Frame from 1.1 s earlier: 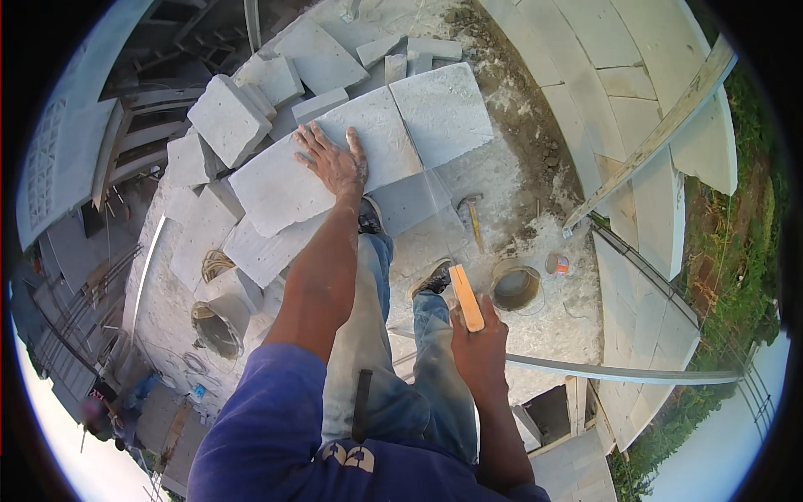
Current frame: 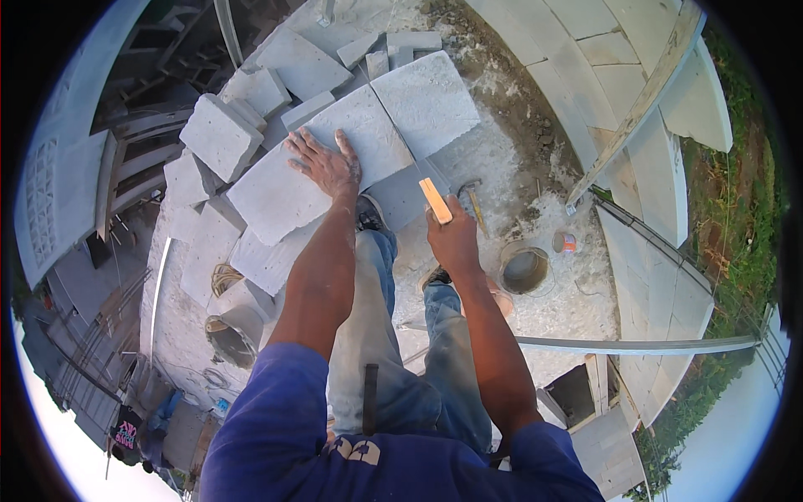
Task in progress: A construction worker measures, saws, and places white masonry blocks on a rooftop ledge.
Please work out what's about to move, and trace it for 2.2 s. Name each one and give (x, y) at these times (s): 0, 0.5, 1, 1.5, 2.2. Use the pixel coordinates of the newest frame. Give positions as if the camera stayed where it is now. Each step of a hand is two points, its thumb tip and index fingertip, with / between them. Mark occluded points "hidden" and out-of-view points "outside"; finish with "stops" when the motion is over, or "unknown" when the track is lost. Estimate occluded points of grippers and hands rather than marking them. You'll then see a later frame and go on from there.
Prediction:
hand saw with orange handle: (415, 164) (406, 148) (487, 245) (408, 156) (453, 198)
right hand: (429, 212)/(440, 211) (425, 192)/(434, 190) (484, 278)/(492, 269) (435, 210)/(439, 206) (463, 241)/(469, 224)

